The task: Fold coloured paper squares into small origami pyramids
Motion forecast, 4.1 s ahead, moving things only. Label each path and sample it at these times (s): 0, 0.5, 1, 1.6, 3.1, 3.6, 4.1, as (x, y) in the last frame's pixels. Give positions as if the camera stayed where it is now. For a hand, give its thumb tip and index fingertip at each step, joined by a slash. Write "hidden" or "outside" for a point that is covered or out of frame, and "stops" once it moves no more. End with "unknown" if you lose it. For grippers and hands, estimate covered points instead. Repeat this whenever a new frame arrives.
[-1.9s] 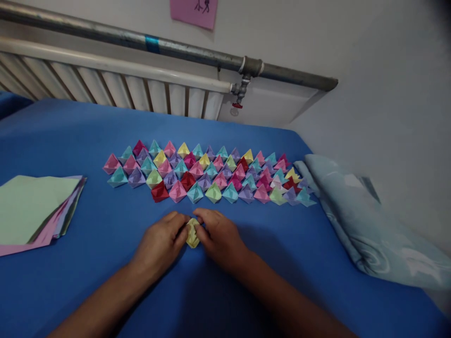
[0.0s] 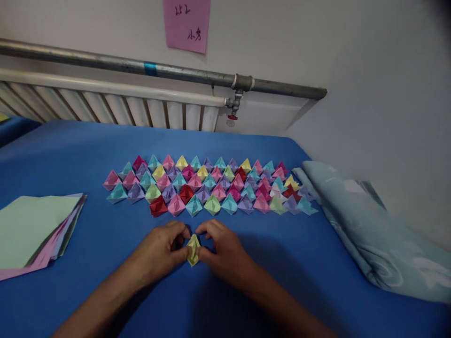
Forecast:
left hand: (192, 246)/(190, 245) (193, 237)/(191, 245) (179, 224)/(181, 226) (181, 269)/(180, 260) (185, 250)/(174, 245) (196, 251)/(185, 254) (200, 255)/(197, 257)
right hand: (200, 248)/(194, 237) (198, 242)/(197, 245) (211, 229)/(206, 232) (221, 246)/(217, 251) (218, 241)/(218, 245) (219, 241)/(218, 245) (219, 237)/(219, 239)

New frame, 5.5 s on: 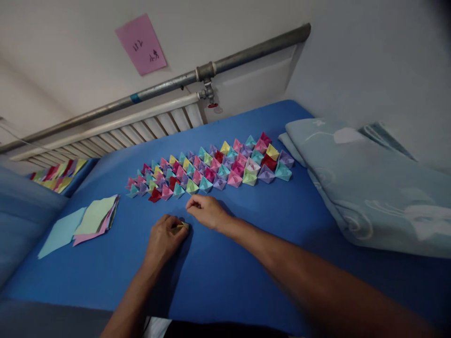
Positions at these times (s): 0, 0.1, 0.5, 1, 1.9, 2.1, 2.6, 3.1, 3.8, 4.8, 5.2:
yellow origami pyramid: (181, 225) (180, 226) (180, 229) (180, 230) (180, 234) (180, 233) (184, 236) (184, 236) (185, 237) (186, 228) (184, 221)
left hand: (184, 226)/(183, 228) (184, 226)/(183, 228) (167, 232)/(164, 230) (171, 228)/(171, 228) (170, 231)/(169, 235) (175, 236)/(171, 247) (180, 233)/(180, 239) (181, 231)/(183, 232) (181, 229)/(183, 233) (176, 225)/(179, 226) (158, 231)/(162, 227)
right hand: (190, 210)/(187, 211) (190, 210)/(187, 211) (190, 210)/(187, 212) (190, 210)/(188, 212) (189, 216)/(183, 219) (184, 221)/(174, 222) (187, 229)/(182, 228) (185, 227)/(186, 229) (185, 227)/(184, 228) (193, 211)/(191, 209) (193, 207)/(192, 205)

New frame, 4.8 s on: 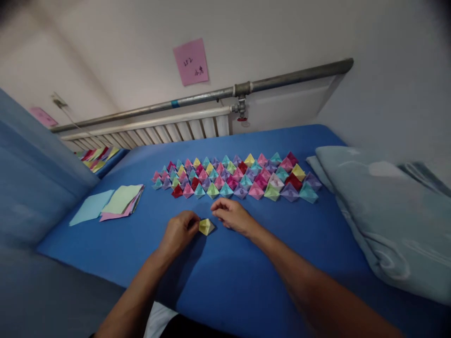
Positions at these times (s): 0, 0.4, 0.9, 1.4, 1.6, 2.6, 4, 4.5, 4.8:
yellow origami pyramid: (206, 226) (205, 220) (197, 215) (161, 190) (166, 189) stops
left hand: (195, 222)/(198, 224) (180, 223)/(182, 221) (188, 224)/(192, 227) (157, 196)/(158, 199) (161, 193)/(163, 195) (157, 194)/(159, 193) (146, 190)/(148, 189) (133, 198)/(129, 201) (132, 198)/(129, 201)
right hand: (214, 212)/(212, 210) (215, 208)/(214, 206) (214, 206)/(214, 205) (212, 204)/(215, 205) (211, 204)/(216, 206) (210, 205)/(215, 207) (209, 206)/(208, 209) stops

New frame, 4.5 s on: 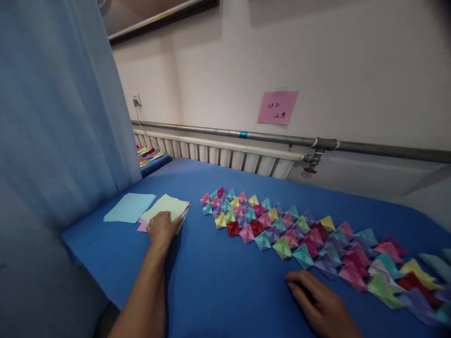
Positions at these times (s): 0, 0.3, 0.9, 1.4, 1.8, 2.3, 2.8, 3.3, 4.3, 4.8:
light green paper sheet: (166, 207) (166, 207) (166, 207) (167, 207) (165, 205) (166, 205) (166, 207) (188, 230) outside outside
left hand: (179, 216)/(171, 216) (178, 215)/(170, 216) (178, 216)/(170, 216) (176, 218)/(170, 216) (170, 212)/(171, 214) (171, 215)/(171, 219) (159, 213)/(162, 216) (191, 252)/(191, 253) outside/(238, 319) outside
right hand: (291, 280)/(286, 283) (292, 279)/(286, 283) (291, 279)/(286, 283) (292, 278)/(286, 283) (291, 277)/(286, 282) (291, 278)/(286, 282) (293, 281)/(288, 286) (297, 285)/(291, 288) outside outside

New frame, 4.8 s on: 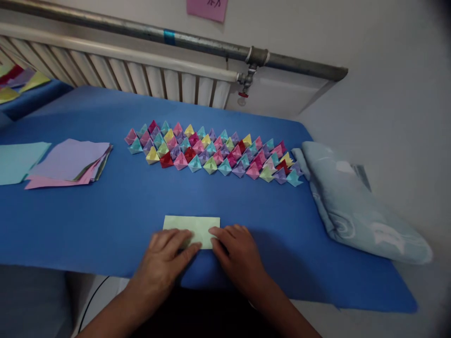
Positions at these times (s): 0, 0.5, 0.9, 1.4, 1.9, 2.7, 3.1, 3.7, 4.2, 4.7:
light green paper sheet: (192, 231) (187, 238) (184, 234) (183, 227) (183, 228) (182, 236) (202, 270) (202, 255) (205, 251) (205, 246)
left hand: (179, 249)/(196, 241) (186, 256)/(196, 252) (184, 253)/(192, 249) (186, 245)/(186, 246) (183, 242)/(180, 243) (180, 249)/(188, 245) (193, 256)/(193, 266) (189, 256)/(201, 255) (192, 266)/(200, 260) (193, 262)/(201, 257)
right hand: (215, 237)/(208, 231) (216, 247)/(210, 242) (213, 247)/(204, 246) (213, 237)/(213, 241) (213, 234)/(215, 241) (207, 253)/(209, 241) (206, 230)/(211, 242) (209, 251)/(198, 224) (224, 258)/(218, 262) (228, 257)/(220, 256)

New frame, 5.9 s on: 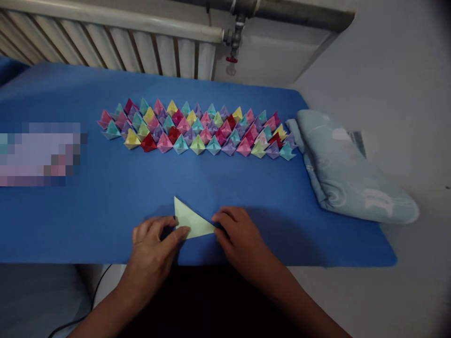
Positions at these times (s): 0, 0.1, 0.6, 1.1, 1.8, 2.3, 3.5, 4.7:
light green paper sheet: (190, 221) (190, 220) (190, 224) (189, 219) (196, 239) (202, 246) (207, 224) (210, 224)
left hand: (175, 234)/(188, 228) (177, 237)/(191, 230) (183, 241)/(190, 236) (178, 228)/(177, 222) (179, 237)/(177, 244) (186, 243)/(183, 250) (205, 221)/(211, 210) (210, 217)/(204, 195)
right hand: (219, 228)/(211, 225) (216, 230)/(212, 231) (206, 232)/(206, 235) (204, 231)/(200, 222) (217, 232)/(204, 233) (213, 240)/(206, 251) (223, 216)/(225, 181) (227, 221)/(206, 205)

